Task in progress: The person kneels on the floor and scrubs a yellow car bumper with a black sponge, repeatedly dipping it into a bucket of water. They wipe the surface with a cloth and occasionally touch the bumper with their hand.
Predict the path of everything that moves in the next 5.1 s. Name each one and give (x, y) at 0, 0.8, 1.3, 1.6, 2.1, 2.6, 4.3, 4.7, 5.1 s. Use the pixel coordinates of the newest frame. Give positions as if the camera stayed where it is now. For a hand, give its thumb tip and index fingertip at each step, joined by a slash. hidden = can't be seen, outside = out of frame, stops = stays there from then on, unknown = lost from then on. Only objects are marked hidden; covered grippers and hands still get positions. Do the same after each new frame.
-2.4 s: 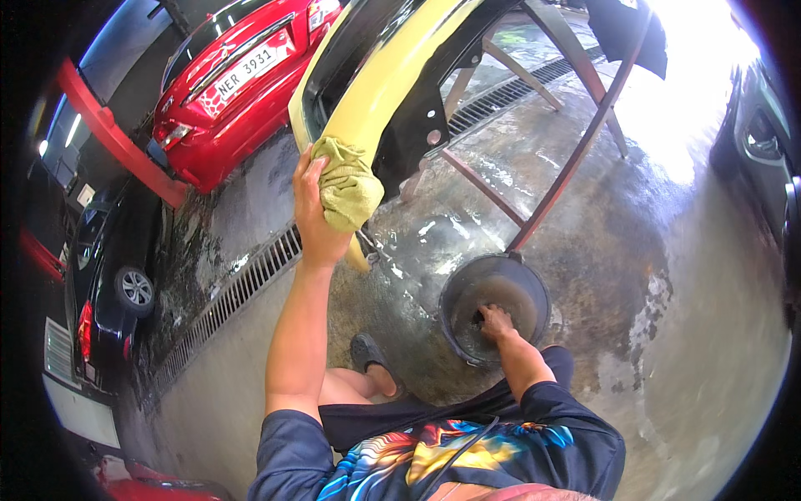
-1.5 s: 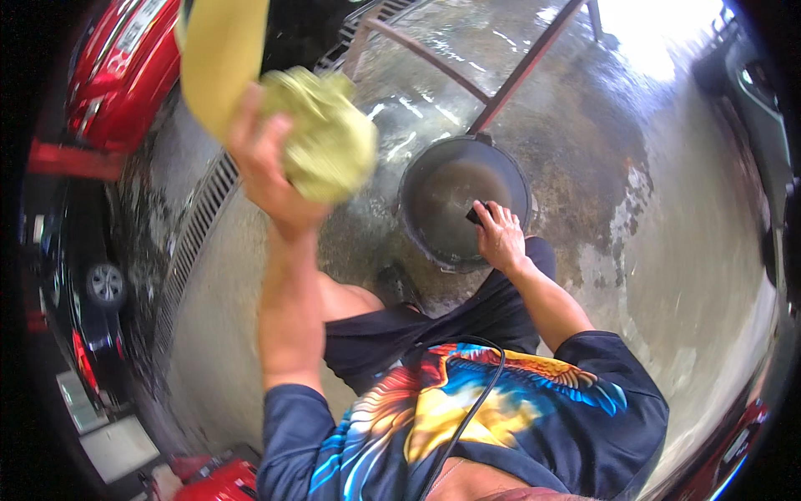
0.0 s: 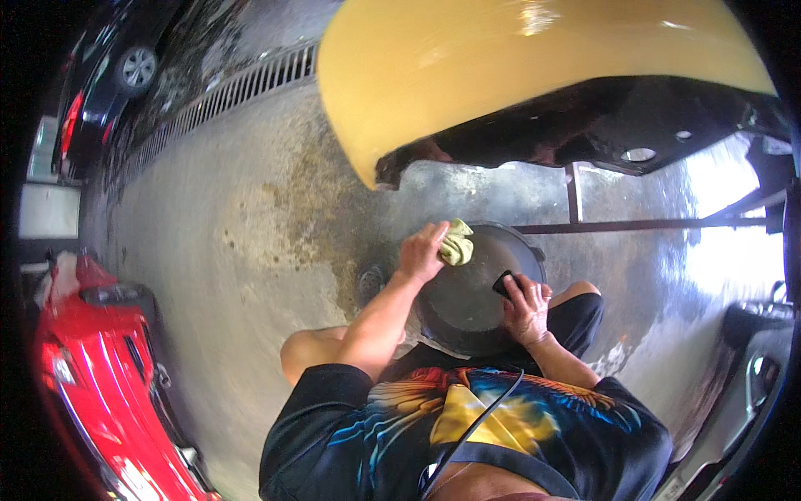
yellow-green cloth: (456, 243) (417, 188) (417, 251) (415, 241) (477, 197) hidden (362, 195) (373, 189) (369, 185)
black sanding sponge block: (506, 284) (444, 234) (431, 234) (459, 207) (414, 236) (411, 235) hidden hidden hidden
left hand: (446, 248)/(447, 224) (409, 189)/(413, 166) (426, 247)/(417, 234) (404, 238)/(413, 226) (500, 232)/(422, 101) unknown
right hand: (509, 302)/(510, 276) (442, 243)/(443, 217) (430, 246)/(433, 220) (450, 211)/(458, 190) (418, 250)/(408, 229) (416, 252)/(407, 230) unknown

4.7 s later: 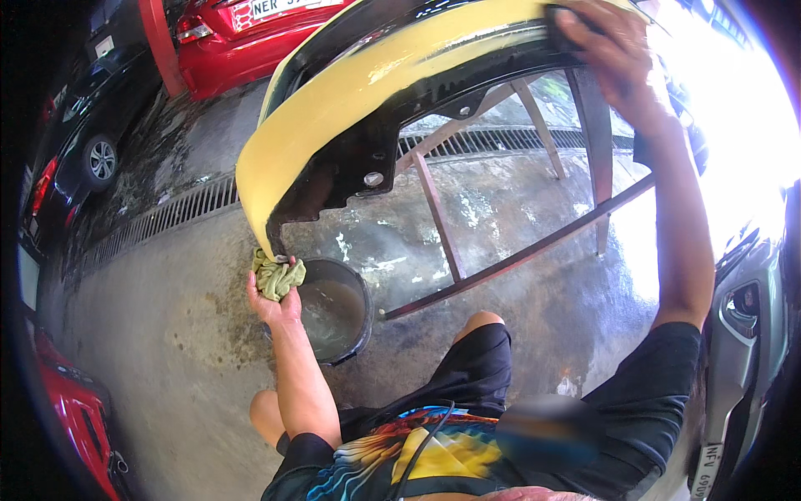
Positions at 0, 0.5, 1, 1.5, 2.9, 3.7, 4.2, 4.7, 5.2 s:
black sanding sponge block: (571, 30) (561, 35) (553, 35) (534, 37) (337, 116) (510, 43) (501, 45) (459, 58) (442, 64)
right hand: (553, 42)/(530, 19) (551, 47)/(528, 22) (537, 55)/(514, 32) (521, 57)/(520, 39) (394, 128)/(341, 132) (501, 61)/(467, 50) (490, 71)/(446, 55) (467, 78)/(415, 67) (455, 91)/(401, 87)

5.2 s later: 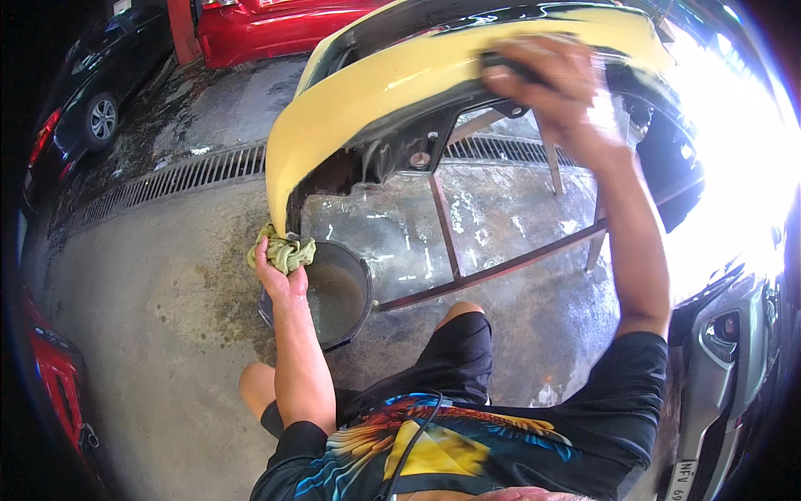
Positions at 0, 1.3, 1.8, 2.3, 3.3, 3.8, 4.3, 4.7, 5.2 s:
black sanding sponge block: (507, 68) (477, 59) (606, 44) (638, 56) (609, 31) (592, 29) (558, 20) (370, 84) (320, 111)
left hand: (261, 239)/(268, 229) (250, 239)/(260, 229) (246, 240)/(256, 229) (245, 242)/(255, 232) (257, 241)/(264, 231) (260, 241)/(268, 231) stops
right hand: (510, 94)/(470, 79) (502, 87)/(474, 73) (597, 71)/(587, 47) (627, 77)/(626, 52) (606, 51)/(584, 14) (592, 50)/(566, 14) (560, 38)/(522, 2) (427, 97)/(374, 82) (370, 120)/(320, 113)

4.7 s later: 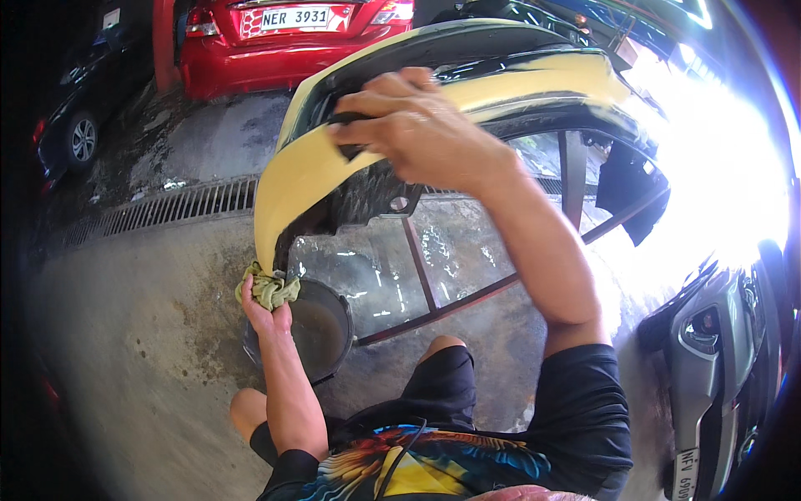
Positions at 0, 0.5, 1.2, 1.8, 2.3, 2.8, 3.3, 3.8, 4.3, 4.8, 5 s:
yellow-green cloth: (270, 289) (270, 288) (270, 287) (272, 287) (272, 289) (271, 289) (263, 290) (287, 342) (290, 341) (282, 339) (282, 339)
black sanding sponge block: (354, 133) (309, 157) (438, 119) (488, 113) (506, 110) (504, 117) (297, 267) (302, 326) (312, 321) (322, 316) (326, 319)
left hand: (245, 276)/(253, 265) (247, 275)/(254, 264) (246, 275)/(253, 264) (247, 276)/(252, 266) (248, 276)/(253, 266) (246, 278)/(253, 267) (248, 274)/(256, 264) (294, 351)/(280, 334) (301, 350)/(285, 336) (293, 344)/(274, 334) (287, 339)/(268, 329)
right hand: (405, 144)/(358, 131) (354, 166)/(309, 159) (459, 148)/(424, 134) (482, 133)/(453, 121) (497, 124)/(463, 109) (504, 130)/(468, 118) (326, 283)/(298, 280) (306, 334)/(297, 320) (313, 341)/(310, 328) (323, 300)/(308, 305) (325, 303)/(311, 307)

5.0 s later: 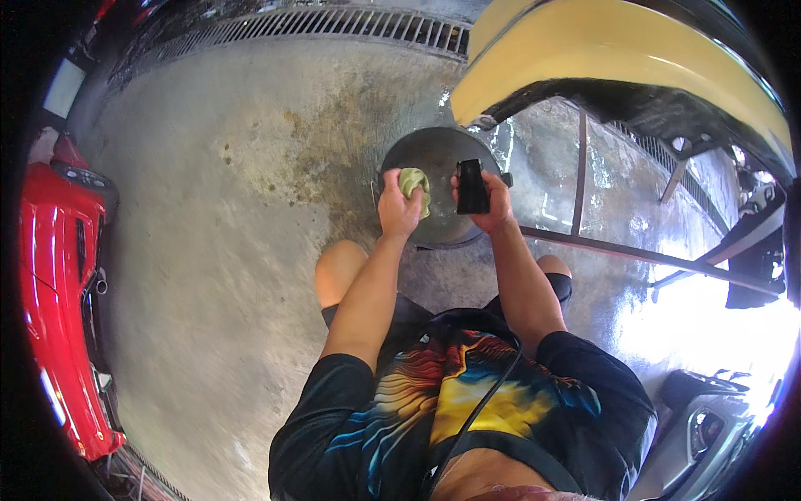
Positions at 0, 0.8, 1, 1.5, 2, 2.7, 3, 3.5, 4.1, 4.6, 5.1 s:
yellow-green cloth: (414, 188) (423, 219) (426, 218) (425, 212) (435, 223) (441, 234) (439, 226) (435, 232) (432, 238) (441, 241) (437, 233)
black sanding sponge block: (472, 187) (427, 180) (434, 176) (477, 171) (464, 169) (474, 170) (497, 183) (495, 186) (523, 190) (480, 200) (483, 201)
black sandpaper sheet: (472, 187) (421, 180) (430, 176) (425, 176) (438, 175) (471, 212) (460, 189) (486, 181) (462, 202) (463, 195) (475, 196)
left hand: (420, 191)/(402, 171) (406, 167)/(429, 174) (412, 167)/(431, 176) (407, 168)/(428, 175) (435, 182)/(433, 178) (456, 197)/(456, 204) (445, 188)/(446, 201) (437, 176)/(455, 201) (446, 192)/(451, 197) (436, 181)/(457, 187) (446, 186)/(456, 182)
right hand: (480, 171)/(460, 167) (426, 193)/(429, 167) (432, 189)/(436, 166) (474, 167)/(478, 158) (465, 177)/(480, 157) (465, 182)/(465, 153) (494, 192)/(505, 171) (488, 205)/(494, 178) (517, 210)/(530, 180) (479, 217)/(481, 190) (496, 203)/(482, 189)

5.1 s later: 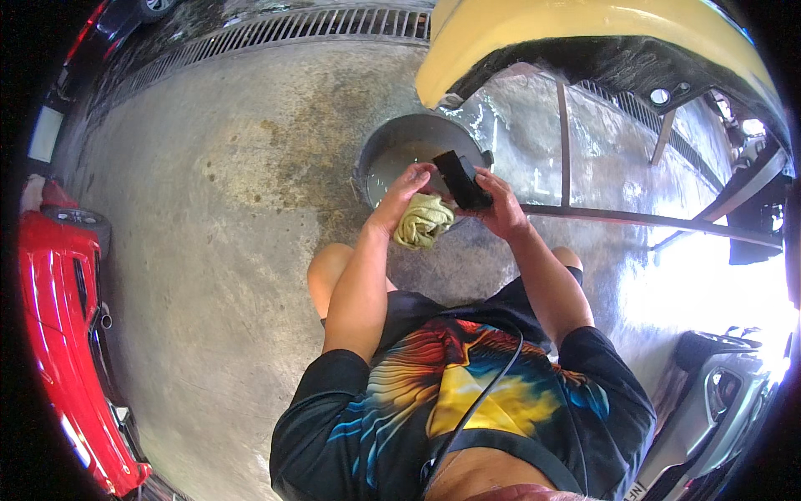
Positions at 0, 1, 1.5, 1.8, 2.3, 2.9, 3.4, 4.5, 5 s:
yellow-green cloth: (423, 220) (428, 225) (407, 211) (407, 210) (407, 211) (404, 209) (405, 220) (395, 214) (394, 163)
black sanding sponge block: (466, 183) (451, 184) (429, 167) (428, 167) (425, 169) (422, 172) (423, 185) (496, 224) (490, 221)
black sandpaper sheet: (457, 179) (447, 183) (428, 167) (427, 167) (424, 169) (421, 172) (419, 184) (496, 224) (490, 221)
left hand: (426, 172)/(436, 167) (420, 173)/(436, 184) (403, 162)/(424, 170) (401, 161)/(422, 168) (407, 162)/(425, 168) (403, 157)/(424, 171) (420, 185)/(417, 176) (414, 215)/(405, 209) (361, 138)/(387, 123)
right hand: (478, 183)/(463, 171) (455, 199)/(455, 171) (434, 189)/(434, 168) (436, 192)/(430, 172) (433, 193)/(428, 172) (428, 195)/(423, 164) (426, 208)/(421, 182) (492, 222)/(496, 214) (490, 211)/(490, 205)

